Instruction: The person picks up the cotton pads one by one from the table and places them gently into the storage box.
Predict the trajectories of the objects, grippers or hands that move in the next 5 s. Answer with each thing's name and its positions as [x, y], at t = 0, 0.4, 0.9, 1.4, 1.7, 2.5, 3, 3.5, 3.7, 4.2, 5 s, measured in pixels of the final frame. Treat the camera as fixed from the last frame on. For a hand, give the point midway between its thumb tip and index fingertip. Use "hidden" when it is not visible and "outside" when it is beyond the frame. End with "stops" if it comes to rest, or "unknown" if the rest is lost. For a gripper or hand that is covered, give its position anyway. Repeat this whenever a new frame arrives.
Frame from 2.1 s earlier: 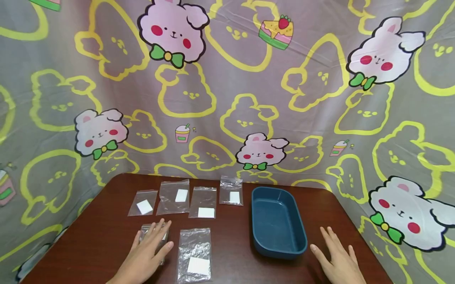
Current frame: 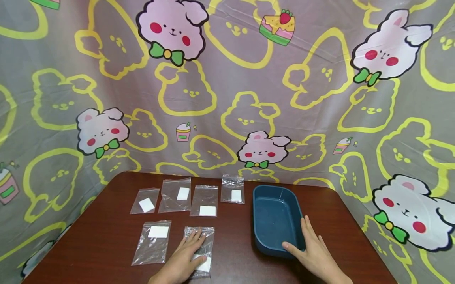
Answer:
clear zip bag with cotton pad: [199, 252] [200, 250] [200, 247] [200, 244] [200, 240] [202, 235] [218, 228] [234, 225] [243, 223] [259, 222] [280, 221]
left hand: [206, 249] [204, 246] [203, 245] [201, 240] [201, 234] [200, 226] [217, 216] [235, 214] [243, 212] [259, 211] [282, 210]

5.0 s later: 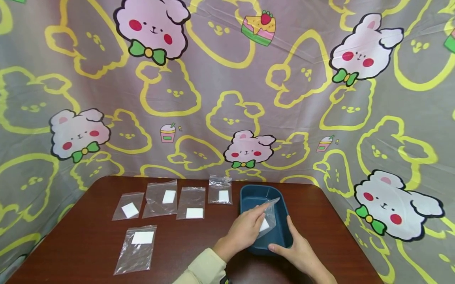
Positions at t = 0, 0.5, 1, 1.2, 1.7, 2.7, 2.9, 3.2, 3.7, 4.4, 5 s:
clear zip bag with cotton pad: [266, 219] [272, 218] [258, 227] stops
left hand: [269, 209] [275, 207] [273, 206] [271, 207] [261, 212] [227, 218] [215, 216] [201, 217] [177, 216] [148, 223] [149, 236]

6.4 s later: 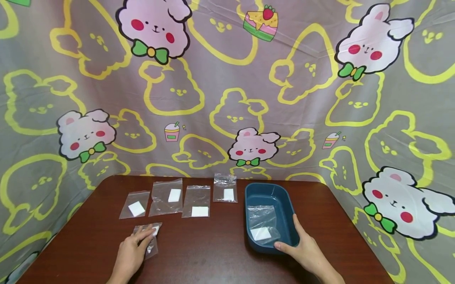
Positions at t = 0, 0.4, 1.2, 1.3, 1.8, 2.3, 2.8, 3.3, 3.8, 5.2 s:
clear zip bag with cotton pad: [149, 239] [151, 235] [159, 231] [162, 230] [174, 229] [191, 228] [208, 225] [217, 225] [229, 225] [272, 222]
left hand: [153, 233] [151, 227] [159, 224] [162, 223] [175, 221] [192, 220] [209, 216] [219, 217] [231, 217] [277, 212]

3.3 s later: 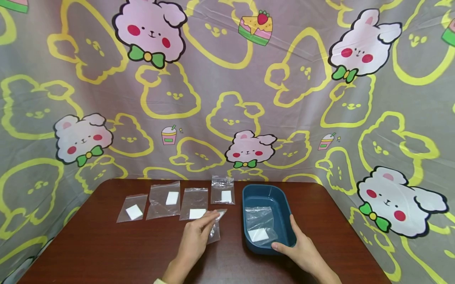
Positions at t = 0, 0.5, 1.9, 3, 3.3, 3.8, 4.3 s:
clear zip bag with cotton pad: [214, 226] [226, 227] [269, 223] [263, 226] stops
left hand: [217, 218] [229, 218] [274, 212] [261, 214] [243, 214] [218, 215] [194, 214]

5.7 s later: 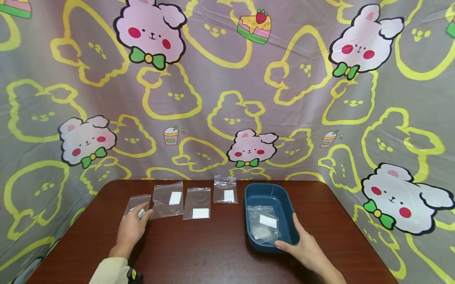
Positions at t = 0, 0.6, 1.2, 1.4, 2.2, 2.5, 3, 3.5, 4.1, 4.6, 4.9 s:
small clear zip bag with cotton pad: [137, 205] [137, 205] [137, 207] [138, 207] [138, 206] [138, 205] [137, 206] [134, 204] [140, 198] [150, 195] [157, 195]
left hand: [148, 207] [145, 211] [142, 214] [142, 215] [139, 217] [138, 216] [135, 215] [131, 212] [137, 206] [148, 203] [154, 204]

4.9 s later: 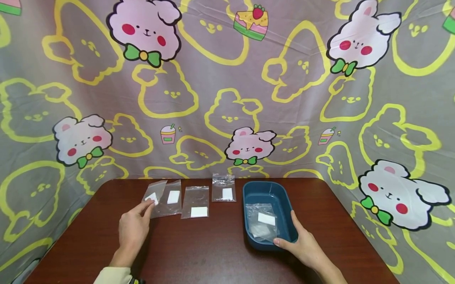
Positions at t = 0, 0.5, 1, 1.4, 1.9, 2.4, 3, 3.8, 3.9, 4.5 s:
small clear zip bag with cotton pad: [154, 195] [170, 194] [182, 194] [193, 194] [213, 194] [236, 196] [261, 200] [270, 203] [270, 203] [268, 219]
left hand: [152, 203] [168, 203] [182, 202] [193, 203] [212, 204] [237, 206] [261, 210] [271, 212] stops

